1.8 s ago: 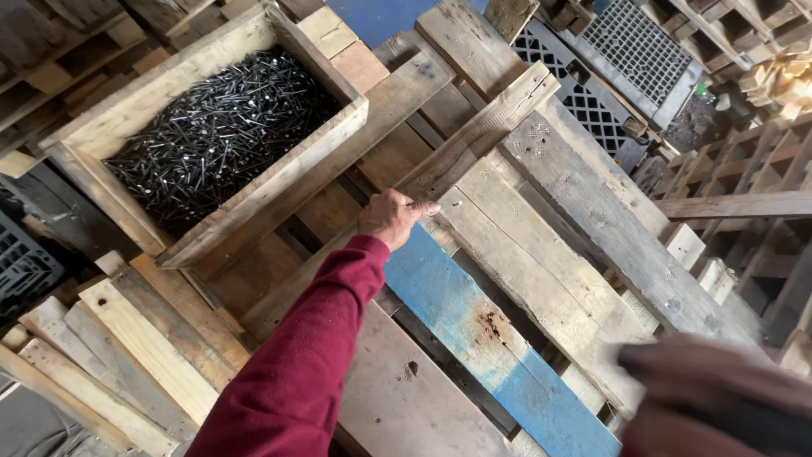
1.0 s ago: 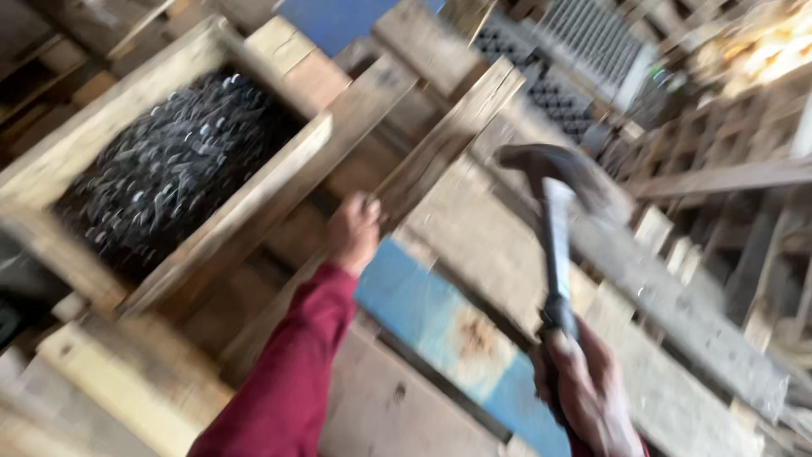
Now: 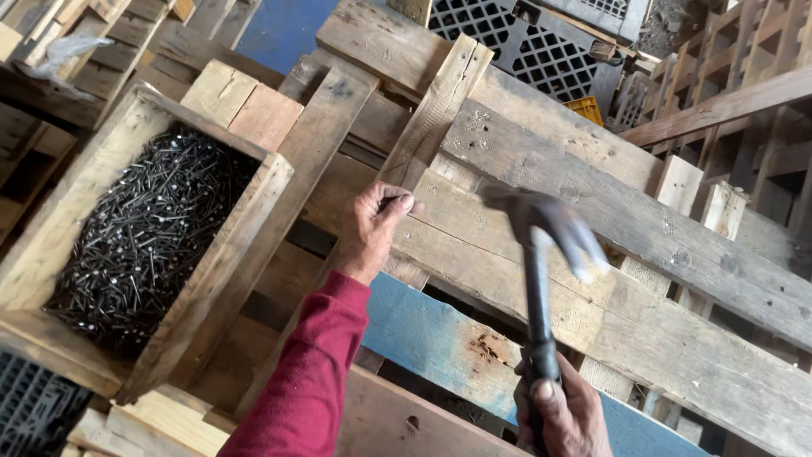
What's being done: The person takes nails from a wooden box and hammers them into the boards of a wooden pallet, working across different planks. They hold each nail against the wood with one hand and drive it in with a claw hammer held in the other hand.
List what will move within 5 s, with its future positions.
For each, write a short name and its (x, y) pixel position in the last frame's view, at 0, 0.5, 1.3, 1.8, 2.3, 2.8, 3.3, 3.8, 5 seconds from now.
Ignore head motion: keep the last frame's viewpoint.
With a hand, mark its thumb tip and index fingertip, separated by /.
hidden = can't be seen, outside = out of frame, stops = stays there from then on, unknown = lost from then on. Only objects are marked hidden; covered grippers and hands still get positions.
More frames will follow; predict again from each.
claw hammer: (538, 311) (536, 312) (503, 317) (521, 287) (701, 233) (781, 261) (768, 260) (549, 297) (480, 335)
steel nail: (412, 203) (412, 209) (412, 218) (430, 200) (436, 193) hidden hidden hidden hidden
left hand: (410, 196)/(410, 194) (395, 170)/(386, 170) (403, 212)/(411, 208) (425, 203)/(426, 193) (396, 193)/(398, 178) (364, 185)/(361, 197) (353, 187)/(361, 196) (321, 239)/(341, 230) (380, 271)/(381, 263)
right hand: (542, 373)/(528, 368) (541, 354)/(534, 354) (503, 359)/(503, 368) (526, 343)/(519, 350) (616, 339)/(598, 331) (671, 322)/(641, 314) (676, 307)/(641, 311) (552, 368)/(528, 360) (488, 400)/(491, 394)

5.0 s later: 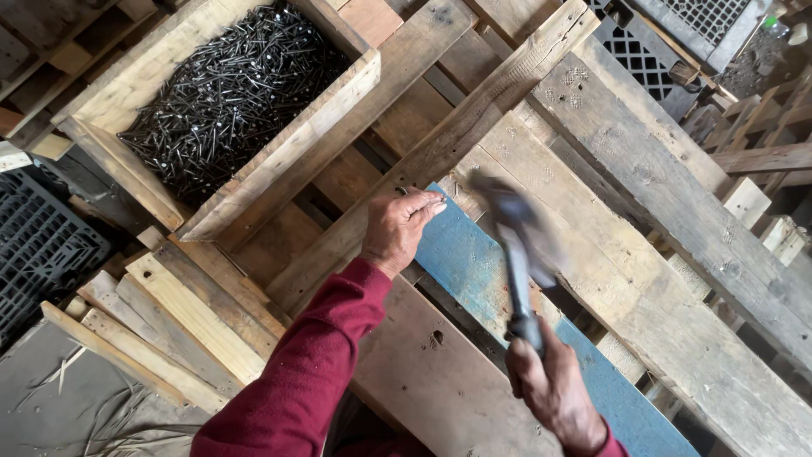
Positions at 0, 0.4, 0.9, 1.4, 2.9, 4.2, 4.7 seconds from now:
claw hammer: (519, 289) (737, 367) (571, 339) (811, 451) (546, 344) hidden hidden
left hand: (439, 203)/(442, 196) (415, 183)/(409, 178) (406, 209)/(407, 210) (406, 203)/(412, 205) (388, 240)/(391, 222) (359, 209)/(346, 178) (349, 201)/(331, 171)
right hand: (513, 347)/(512, 348) (589, 373)/(567, 344) (553, 388)/(532, 388) (623, 349)/(596, 345) (529, 383)/(518, 384) (733, 429)/(688, 369) (761, 394)/(694, 341)

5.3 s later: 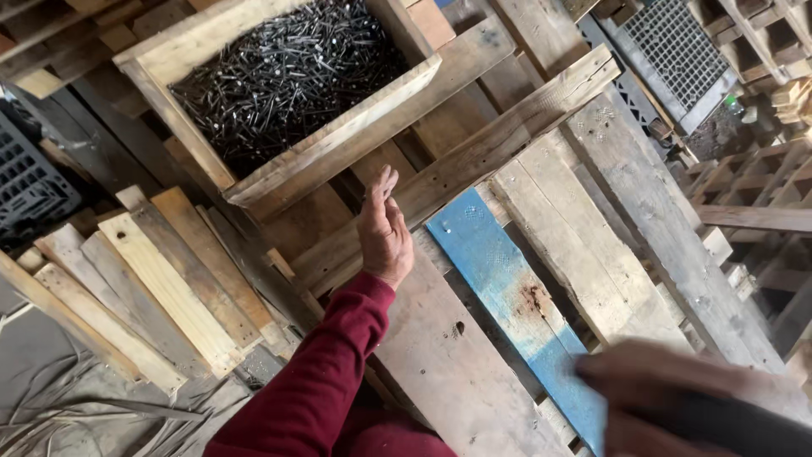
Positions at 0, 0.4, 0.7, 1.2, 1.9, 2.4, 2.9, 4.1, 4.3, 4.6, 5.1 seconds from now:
claw hammer: (749, 425) (760, 409) (466, 317) (469, 322) hidden hidden (512, 285) (494, 281) stops
handful of nails: hidden hidden hidden hidden (323, 72) (292, 56) (209, 95) (184, 148) (191, 131) (244, 59) (264, 61)
left hand: (390, 202)/(388, 171) (392, 205)/(393, 172) (394, 204)/(393, 174) (395, 200)/(399, 183) (346, 80)/(335, 67) (307, 49)/(312, 57) (194, 63)/(204, 54) (146, 109)/(169, 115) (162, 101)/(182, 106) (236, 14)/(252, 40) outside/(263, 26)
right hand: (630, 361)/(590, 335) (613, 410)/(619, 360) (480, 375)/(481, 386) (488, 379)/(481, 379) unknown

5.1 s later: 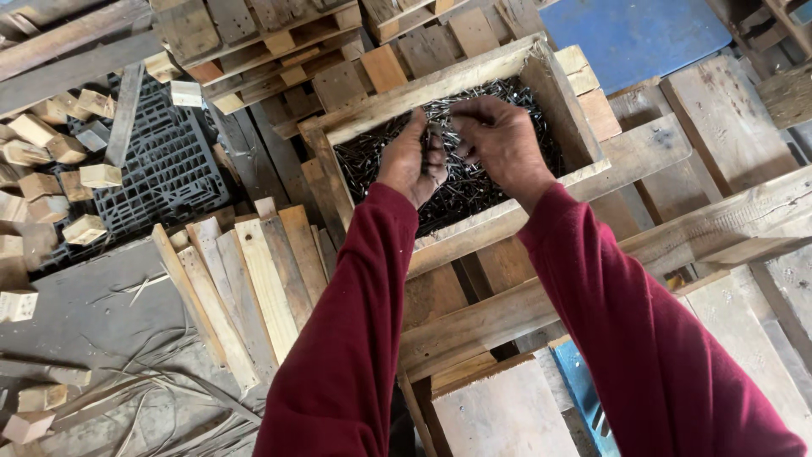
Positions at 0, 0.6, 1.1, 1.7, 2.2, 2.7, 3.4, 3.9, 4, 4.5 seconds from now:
claw hammer: (603, 425) (603, 425) (603, 425) (603, 425) (626, 441) outside outside outside outside outside
handful of nails: (429, 150) (484, 271) outside outside (493, 423) (486, 386) (491, 375) (487, 364) stops
steel nail: hidden (503, 291) outside outside (526, 410) (510, 371) (524, 366) (531, 371) (534, 371) (539, 379)
left hand: (416, 89)/(439, 119) (454, 213)/(482, 262) outside outside (532, 434)/(532, 428) (513, 384)/(514, 373) (523, 372)/(521, 361) (529, 375)/(525, 362) (531, 375)/(528, 361) (534, 376)/(534, 364)
right hand: (454, 118)/(449, 109) (521, 302)/(519, 288) outside outside outside outside outside outside outside outside

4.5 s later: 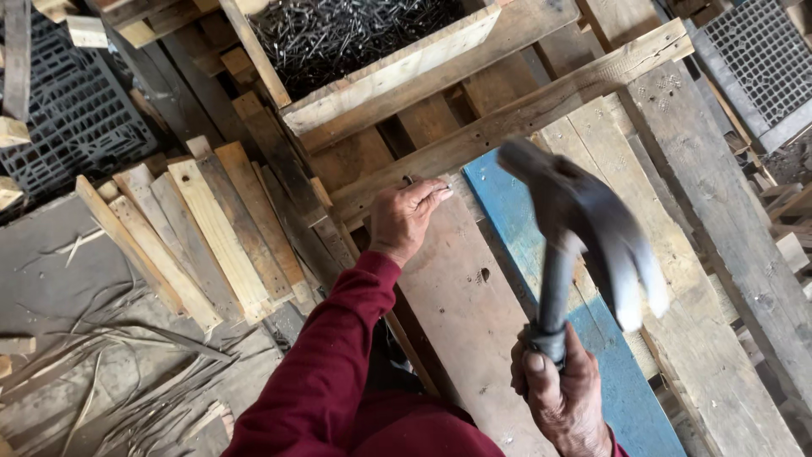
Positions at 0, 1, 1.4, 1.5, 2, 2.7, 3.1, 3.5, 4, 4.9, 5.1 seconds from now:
claw hammer: (553, 294) outside (621, 228) (643, 240) (806, 325) (811, 289) outside (521, 256) (519, 248) (513, 285) (576, 310)
handful of nails: (409, 183) hidden hidden hidden hidden hidden hidden hidden hidden (346, 167) (359, 227)
left hand: (444, 188)/(444, 180) (398, 148)/(379, 133) (390, 137)/(379, 130) (385, 128)/(375, 126) (399, 135)/(380, 123) (399, 131)/(384, 136) (394, 129)/(379, 134) (400, 132)/(381, 123) (395, 130)/(378, 121) (378, 149)/(382, 154) (386, 214)/(388, 210)
right hand: (524, 334)/(520, 323) (740, 324)/(703, 305) (623, 296)/(606, 300) (748, 314)/(708, 301) (663, 297)/(637, 294) (692, 332)/(656, 314) (684, 305)/(675, 298) (543, 310)/(534, 316) (532, 291)/(527, 314) (519, 353)/(508, 339) (529, 388)/(527, 359)

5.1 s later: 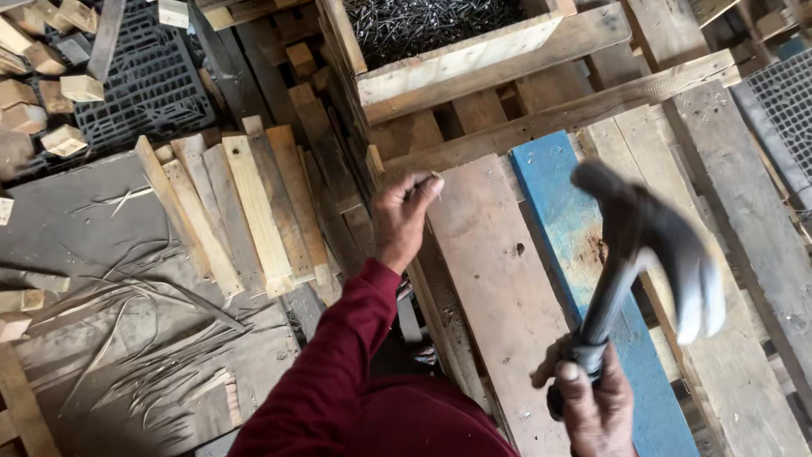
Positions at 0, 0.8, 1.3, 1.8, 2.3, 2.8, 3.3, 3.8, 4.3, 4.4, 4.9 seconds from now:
claw hammer: (605, 305) (550, 284) (590, 256) (609, 237) (551, 262) (514, 285) (503, 295) outside outside outside outside
handful of nails: (411, 192) (427, 191) hidden hidden hidden hidden (384, 151) (589, 285) (704, 342) (709, 338) (717, 342)
steel nail: (436, 178) (466, 204) (460, 200) (460, 200) (460, 200) hidden hidden hidden hidden hidden hidden
left hand: (438, 182)/(439, 180) (458, 200)/(458, 191) (426, 134)/(405, 126) (404, 117)/(412, 126) (406, 121)/(401, 125) (406, 122)/(400, 126) (376, 121)/(379, 125) (606, 261)/(593, 270) (716, 357)/(708, 361) (731, 357)/(725, 359) (727, 369)/(736, 366)
right hand: (556, 359)/(554, 338) (554, 342)/(548, 335) (596, 315)/(583, 313) (597, 297)/(579, 293) (583, 301)/(569, 306) (532, 317)/(529, 326) (513, 338)/(509, 359) outside outside outside outside

